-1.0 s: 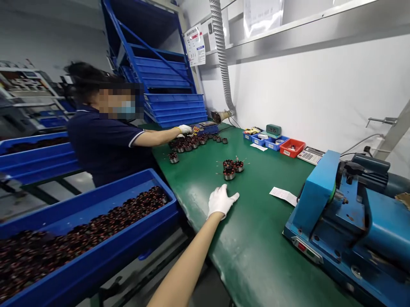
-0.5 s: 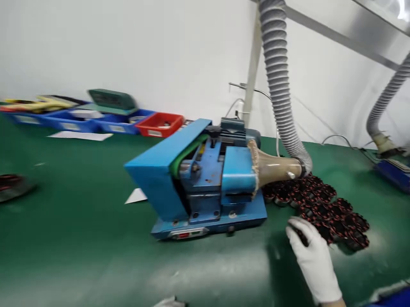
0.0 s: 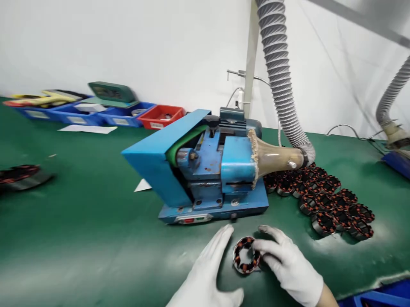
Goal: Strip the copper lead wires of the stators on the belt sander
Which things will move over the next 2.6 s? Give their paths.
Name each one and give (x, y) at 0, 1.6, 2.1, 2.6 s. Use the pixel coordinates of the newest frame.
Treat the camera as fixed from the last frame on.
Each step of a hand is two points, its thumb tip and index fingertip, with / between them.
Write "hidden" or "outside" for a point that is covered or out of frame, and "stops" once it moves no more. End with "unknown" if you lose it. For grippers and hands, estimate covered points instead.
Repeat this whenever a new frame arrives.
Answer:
copper-wound ring stator: (247, 255) (251, 289) (252, 301) (245, 290)
right hand: (268, 257)/(254, 247) (279, 229)/(276, 231) (263, 248)/(269, 261) (248, 265)/(249, 260)

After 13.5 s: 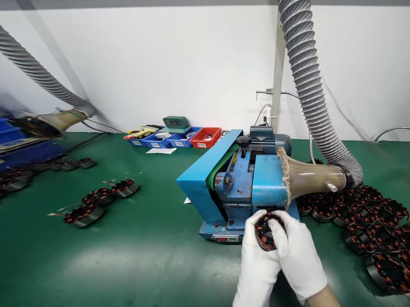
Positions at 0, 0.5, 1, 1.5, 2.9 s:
copper-wound ring stator: (269, 232) (274, 254) (271, 226) (278, 305) (275, 252)
left hand: (289, 235)/(264, 213) (281, 257)/(262, 235) (290, 230)/(269, 212) outside/(268, 288) (284, 250)/(265, 227)
right hand: (274, 217)/(263, 220) (280, 241)/(271, 225) (276, 214)/(266, 214) (277, 290)/(276, 255) (272, 233)/(263, 225)

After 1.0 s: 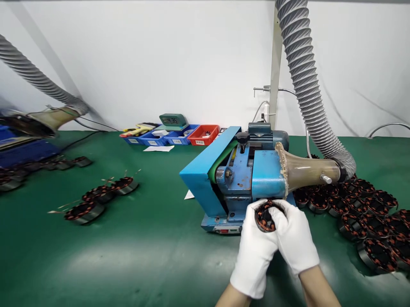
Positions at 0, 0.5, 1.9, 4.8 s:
copper-wound ring stator: (269, 217) (277, 284) (273, 240) (242, 276)
left hand: (287, 219)/(267, 204) (277, 289)/(267, 269) (281, 238)/(263, 218) (238, 251)/(265, 259)
right hand: (274, 205)/(264, 205) (275, 272)/(274, 243) (270, 222)/(262, 216) (305, 247)/(301, 246)

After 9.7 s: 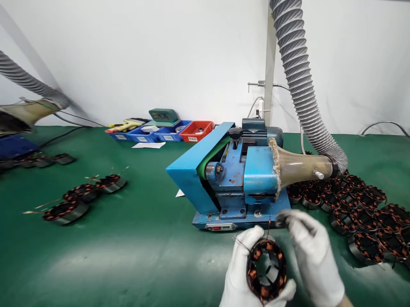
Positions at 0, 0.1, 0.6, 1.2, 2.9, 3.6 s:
copper-wound ring stator: (266, 269) (266, 249) (262, 219) (261, 222) (268, 255) (264, 234)
left hand: (259, 238)/(267, 233) (255, 224)/(263, 227) (281, 228)/(262, 203) (273, 222)/(261, 204) (258, 221)/(269, 227) (263, 218)/(261, 215)
right hand: (282, 220)/(279, 212) (263, 233)/(262, 219) (263, 205)/(256, 205) (262, 204)/(257, 202) (267, 237)/(266, 225) (265, 220)/(259, 215)

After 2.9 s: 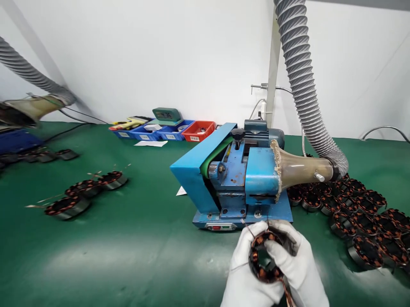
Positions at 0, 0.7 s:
copper-wound ring stator: (268, 256) (264, 236)
left hand: (258, 222)/(269, 228) (263, 219)/(262, 216)
right hand: (268, 238)/(266, 226) (266, 222)/(260, 216)

